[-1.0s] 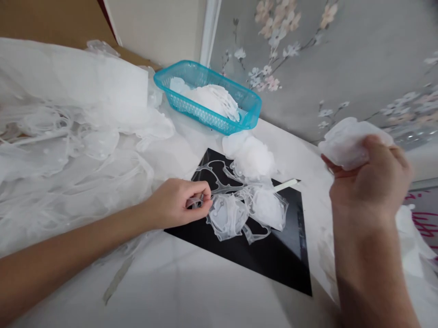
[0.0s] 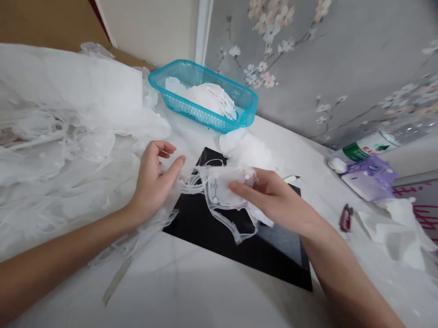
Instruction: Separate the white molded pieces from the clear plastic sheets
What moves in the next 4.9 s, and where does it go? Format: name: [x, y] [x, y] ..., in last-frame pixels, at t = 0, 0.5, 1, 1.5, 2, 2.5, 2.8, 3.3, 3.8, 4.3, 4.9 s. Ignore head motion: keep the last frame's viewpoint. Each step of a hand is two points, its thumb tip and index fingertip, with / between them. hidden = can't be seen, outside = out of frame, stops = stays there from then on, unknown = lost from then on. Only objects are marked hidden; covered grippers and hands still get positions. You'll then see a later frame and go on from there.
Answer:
clear plastic sheets with stringy cut-out edges: [219, 191] [222, 186] [221, 186] [211, 185] [211, 189] [210, 191] [213, 192] [214, 193] [218, 194] [217, 198] [214, 195]
left hand: [182, 157]/[175, 152] [221, 203]/[214, 200] [219, 201]/[217, 197] [217, 196]/[216, 201] [206, 179]/[199, 200] [215, 200]/[213, 206] [216, 201]/[212, 207] [217, 192]/[207, 200] [213, 200]/[197, 205] [209, 204]/[200, 210] [212, 197]/[208, 206]
right hand: [231, 183]/[230, 192] [235, 172]/[225, 176] [235, 176]/[228, 182] [224, 197]/[219, 185] [231, 197]/[220, 201] [217, 196]/[218, 193] [225, 195]/[220, 200] [227, 190]/[225, 195] [245, 176]/[241, 182] [234, 192]/[222, 181] [218, 196]/[219, 193]

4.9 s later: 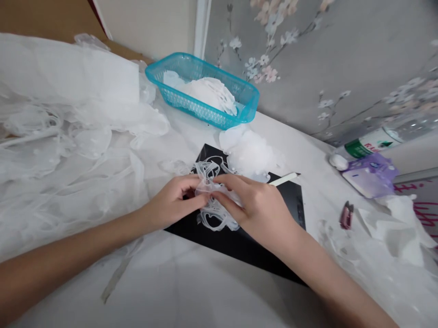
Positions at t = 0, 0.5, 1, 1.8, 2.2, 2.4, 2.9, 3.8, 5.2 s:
clear plastic sheets with stringy cut-out edges: [214, 193] [221, 189] [215, 198] [217, 195] [218, 195] [219, 197] [225, 198] [223, 196] [220, 183]
thin white molded piece: hidden hidden hidden [235, 198] [244, 201] [246, 197] [262, 183] [266, 179] [248, 172]
left hand: [211, 195]/[207, 204] [196, 190]/[183, 196] [197, 191]/[210, 189] [199, 189]/[187, 194] [193, 192]/[178, 191] [190, 193]/[183, 193] [190, 190]/[207, 197] [183, 196]/[189, 206] [198, 165]/[189, 165]
right hand: [218, 194]/[219, 190] [270, 161]/[268, 162] [230, 191]/[226, 184] [247, 187]/[251, 190] [242, 191]/[253, 192] [247, 179]/[257, 186] [259, 164]/[271, 171] [268, 159]/[276, 168] [248, 165]/[253, 168]

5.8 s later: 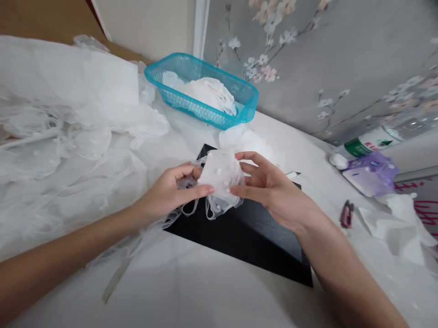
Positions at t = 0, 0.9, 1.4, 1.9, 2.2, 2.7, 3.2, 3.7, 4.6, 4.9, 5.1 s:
clear plastic sheets with stringy cut-out edges: [218, 184] [226, 187] [225, 201] [217, 201] [217, 202] [217, 202] [217, 204] stops
left hand: [215, 187]/[208, 188] [201, 169]/[202, 160] [220, 208]/[222, 209] [218, 194]/[219, 198] [219, 196]/[216, 202] [220, 201]/[218, 202] [221, 202]/[215, 206] [217, 203]/[213, 209] [213, 212]/[209, 214] [214, 204]/[207, 208] [214, 210]/[204, 214]
right hand: [233, 189]/[238, 162] [265, 183]/[251, 159] [248, 181]/[243, 162] [228, 195]/[222, 193] [229, 194]/[223, 192] [235, 195]/[227, 200] [237, 180]/[231, 183] [226, 200]/[220, 199] [226, 199]/[218, 201] [226, 192]/[222, 197] [234, 184]/[228, 188]

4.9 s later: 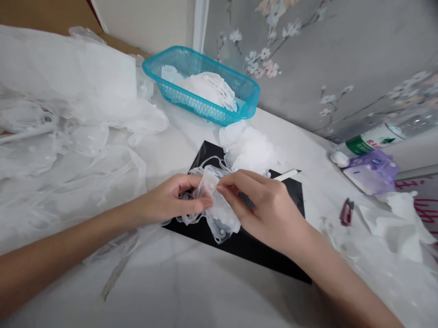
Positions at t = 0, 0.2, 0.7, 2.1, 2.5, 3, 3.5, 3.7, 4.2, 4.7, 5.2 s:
thin white molded piece: hidden hidden hidden [243, 179] [269, 159] [277, 149] [254, 184] [241, 200] [256, 167] [262, 170] [243, 182]
left hand: [213, 202]/[206, 205] [213, 207]/[203, 211] [215, 191]/[208, 219] [213, 182]/[193, 198] [211, 178]/[194, 197] [207, 179]/[191, 196] [210, 184]/[208, 156] [217, 197]/[221, 188] [213, 190]/[199, 202] [205, 196]/[187, 203] [233, 177]/[224, 182]
right hand: [226, 190]/[222, 194] [234, 181]/[228, 185] [230, 192]/[212, 176] [239, 170]/[243, 179] [280, 137]/[284, 148] [300, 128]/[300, 142] [239, 169]/[250, 175] [224, 189]/[246, 192] [257, 150]/[278, 166] [272, 150]/[290, 173] [255, 156]/[263, 181]

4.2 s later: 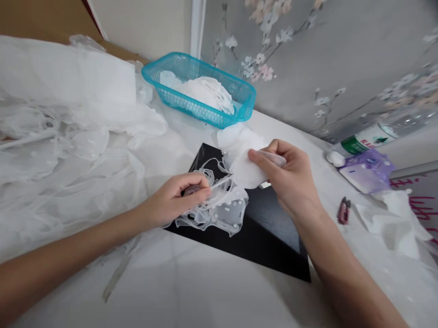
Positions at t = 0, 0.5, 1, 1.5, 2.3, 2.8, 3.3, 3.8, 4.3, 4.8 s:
clear plastic sheets with stringy cut-out edges: [215, 206] [213, 208] [218, 207] [228, 202] [231, 205] [236, 208] [231, 207] [231, 208] [233, 210] [232, 214]
thin white molded piece: [252, 168] [258, 170] [240, 183] [259, 184] [264, 182] [264, 180] [253, 169] [262, 168] [268, 171] [284, 169]
left hand: [211, 191]/[198, 203] [204, 197]/[186, 204] [231, 178]/[222, 183] [243, 179]/[226, 186] [242, 176]/[225, 183] [243, 182]/[240, 176] [247, 188]/[244, 183] [238, 190]/[237, 199] [237, 191]/[234, 200] [236, 191]/[238, 199]
right hand: [252, 151]/[273, 167] [267, 151]/[285, 173] [251, 158]/[259, 181] [264, 169]/[259, 178] [259, 176]/[263, 173] [269, 175]/[258, 180] [261, 177]/[257, 180] [267, 178]/[266, 184] [273, 176]/[269, 182] [287, 175]/[283, 181]

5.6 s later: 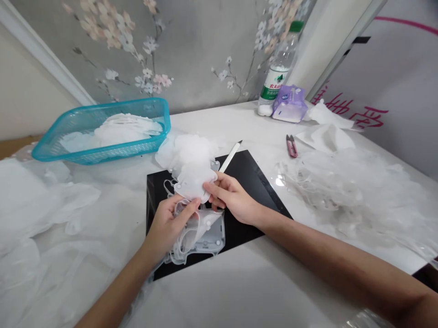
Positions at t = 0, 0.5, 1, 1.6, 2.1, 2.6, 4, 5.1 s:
clear plastic sheets with stringy cut-out edges: [198, 233] [197, 235] [194, 234] [194, 234] [195, 229] [191, 234] [199, 220] [202, 216]
thin white molded piece: [195, 182] [191, 185] [184, 188] [186, 191] [323, 162] hidden hidden hidden
left hand: [200, 201]/[198, 209] [196, 204]/[196, 214] [189, 197]/[188, 214] [188, 199]/[190, 211] [186, 191]/[190, 206] [180, 189]/[185, 201] [205, 210]/[207, 208] [207, 207]/[211, 202]
right hand: [204, 184]/[207, 188] [199, 189]/[201, 188] [198, 205]/[192, 200] [196, 198]/[197, 202] [312, 162]/[306, 158] [238, 203]/[241, 182] [207, 213]/[204, 200] [216, 200]/[206, 194]

